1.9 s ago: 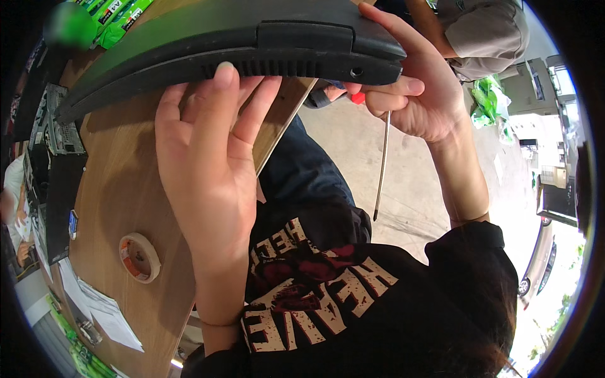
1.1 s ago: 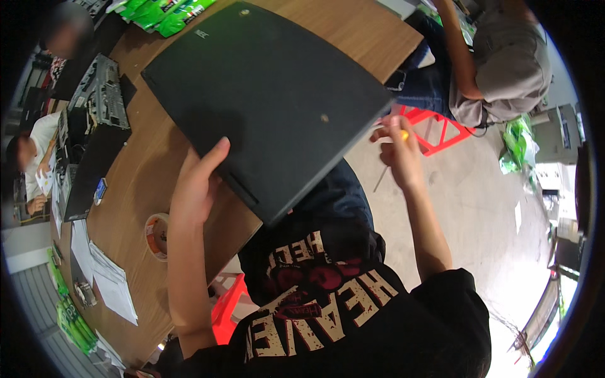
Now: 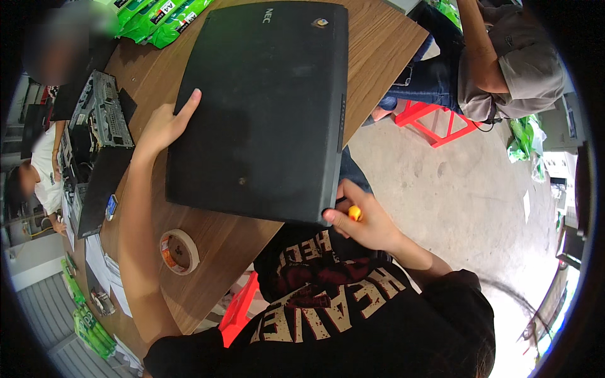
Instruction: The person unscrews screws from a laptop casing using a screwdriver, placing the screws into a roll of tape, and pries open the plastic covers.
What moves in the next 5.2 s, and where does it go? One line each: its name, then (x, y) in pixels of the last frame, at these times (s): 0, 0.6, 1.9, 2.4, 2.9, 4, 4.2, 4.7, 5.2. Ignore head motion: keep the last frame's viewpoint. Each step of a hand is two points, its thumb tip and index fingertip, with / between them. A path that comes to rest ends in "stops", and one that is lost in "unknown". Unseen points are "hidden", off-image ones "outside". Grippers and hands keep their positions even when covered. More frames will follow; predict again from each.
black NEC laptop: (260, 113) (253, 121) (266, 111) (243, 112) (223, 112) (237, 123) stops
screwdriver with yellow and red handle: (354, 214) (266, 243) (334, 172) (330, 172) (335, 167) (162, 138) (163, 133) (165, 141) (205, 105)
left hand: (198, 93)/(185, 111) (194, 77)/(161, 93) (228, 164)/(225, 121) unknown
right hand: (327, 212)/(334, 207) (244, 251)/(255, 228) (322, 161)/(301, 136) (318, 156)/(299, 140) (318, 154)/(307, 140) (103, 95)/(144, 109) (99, 96)/(134, 114) (109, 110)/(147, 120) (140, 47)/(184, 64)

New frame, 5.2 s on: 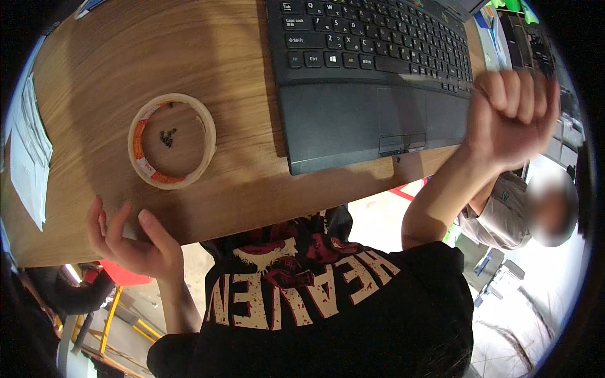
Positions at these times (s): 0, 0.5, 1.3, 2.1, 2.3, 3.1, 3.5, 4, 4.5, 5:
screwdriver with yellow and red handle: (469, 89) (457, 203) (410, 198) (440, 203) (463, 214) (456, 171) (458, 168) (468, 158) (464, 129) (506, 206)
left hand: (135, 210)/(121, 203) (336, 199)/(350, 163) (375, 157)/(392, 154) (387, 139)/(399, 132) (396, 142)/(407, 137) (357, 163)/(368, 158) (359, 153)/(370, 148) (381, 154)/(390, 142) (377, 156)/(386, 147) (363, 149)/(366, 132)
right hand: (558, 100)/(536, 124) (424, 185)/(437, 166) (397, 179)/(405, 150) (428, 193)/(433, 187) (515, 244)/(494, 239) (526, 208)/(498, 219) (502, 195)/(488, 201) (534, 166)/(515, 188) (534, 125)/(517, 153) (526, 208)/(525, 177)

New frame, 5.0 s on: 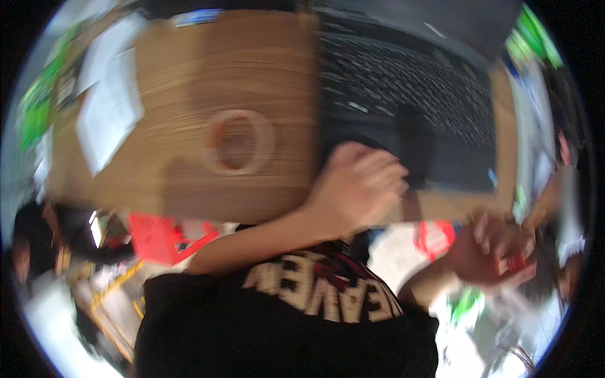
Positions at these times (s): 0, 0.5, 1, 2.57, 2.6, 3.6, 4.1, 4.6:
screwdriver with yellow and red handle: (506, 262) (497, 261) (486, 261) (450, 261) (450, 262) (489, 267) (490, 257) (485, 259)
roll of masking tape: (238, 142) (238, 142) (238, 142) (282, 144) (281, 145) (278, 138) stops
left hand: (395, 200)/(400, 187) (390, 211)/(408, 163) (365, 238)/(379, 215) (252, 138)/(256, 133) (252, 135)/(257, 129) (395, 155)/(399, 156) (428, 186)/(442, 197) (421, 183)/(434, 196)
right hand: (527, 267)/(523, 231) (521, 234)/(504, 232) (499, 300)/(489, 275) (438, 253)/(439, 241) (439, 254)/(439, 242) (519, 295)/(505, 258) (508, 274)/(509, 266) (501, 274)/(503, 268)

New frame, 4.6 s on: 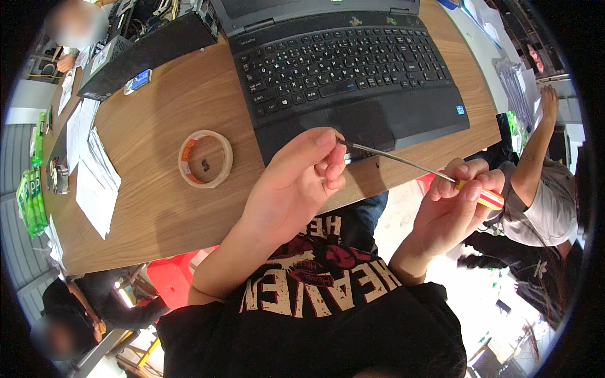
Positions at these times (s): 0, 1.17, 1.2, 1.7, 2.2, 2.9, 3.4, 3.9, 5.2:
screwdriver with yellow and red handle: (448, 178) (385, 158) (385, 158) (386, 159) (336, 93) (278, 43) (276, 44) (275, 43) (277, 65)
small black screw: (341, 142) (317, 116) (317, 116) (330, 122) (294, 46) hidden hidden hidden hidden
left hand: (315, 136)/(335, 141) (307, 100)/(306, 100) (308, 100)/(307, 99) (217, 81)/(241, 87) (214, 44)/(221, 36) (235, 32)/(237, 21) (234, 32)/(237, 22) (235, 32)/(238, 21) (238, 36)/(237, 23)
right hand: (476, 186)/(480, 178) (388, 165)/(395, 157) (389, 165)/(396, 157) (389, 167)/(396, 159) (351, 105)/(344, 95) (282, 46)/(284, 40) (280, 47)/(283, 42) (278, 46)/(280, 41) (283, 68)/(281, 62)

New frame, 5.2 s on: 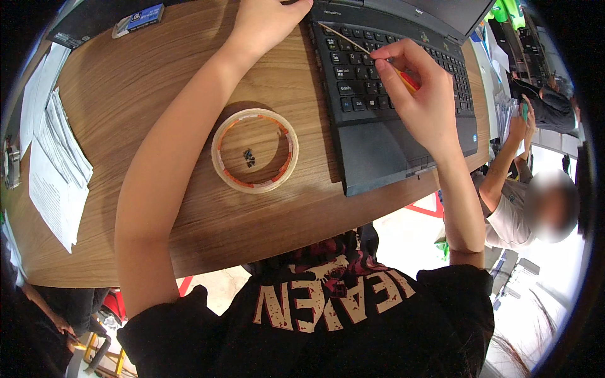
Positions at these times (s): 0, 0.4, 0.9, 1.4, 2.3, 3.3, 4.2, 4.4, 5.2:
screwdriver with yellow and red handle: (376, 58) (375, 60) (386, 41) (352, 32) (439, 50) (439, 64) (438, 76) (429, 81) (402, 83)
small black screw: hidden (282, 34) hidden hidden hidden (355, 1) (355, 25) (352, 14) (343, 15)
left hand: outside outside outside outside outside outside/(350, 12) (352, 20)/(351, 28) (348, 11)/(348, 21) (339, 10)/(337, 20)
right hand: (383, 65)/(381, 56) (386, 69)/(383, 60) (392, 48)/(393, 36) (360, 37)/(359, 29) (439, 59)/(443, 51) (442, 72)/(446, 65) (442, 87)/(445, 81) (428, 92)/(436, 88) (406, 92)/(407, 81)

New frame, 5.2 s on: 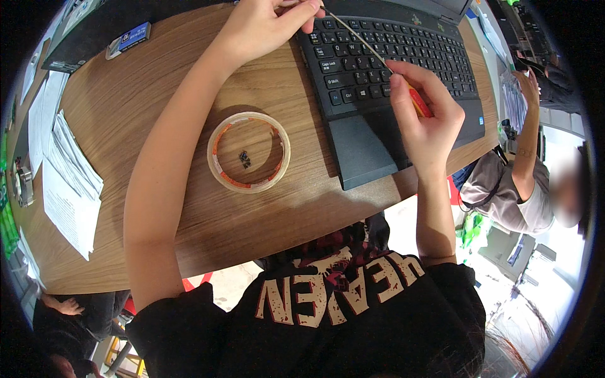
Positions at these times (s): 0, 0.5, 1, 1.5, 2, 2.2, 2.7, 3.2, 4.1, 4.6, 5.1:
screwdriver with yellow and red handle: (389, 70) (389, 71) (391, 71) (391, 73) (388, 60) (380, 41) (366, 24) (367, 23) (363, 19) (359, 18) (355, 15)
left hand: (316, 4)/(316, 14) (316, 6)/(316, 19) (315, 5)/(315, 18) (316, 4)/(316, 17) outside outside outside unknown
right hand: (395, 79)/(394, 67) (395, 79)/(394, 67) (396, 79)/(395, 68) (394, 81)/(394, 69) (393, 65)/(391, 52) (382, 46)/(378, 31) (368, 30)/(361, 14) (368, 29)/(363, 14) (373, 23)/(369, 10) (371, 24)/(367, 11) (367, 12)/(361, 8)

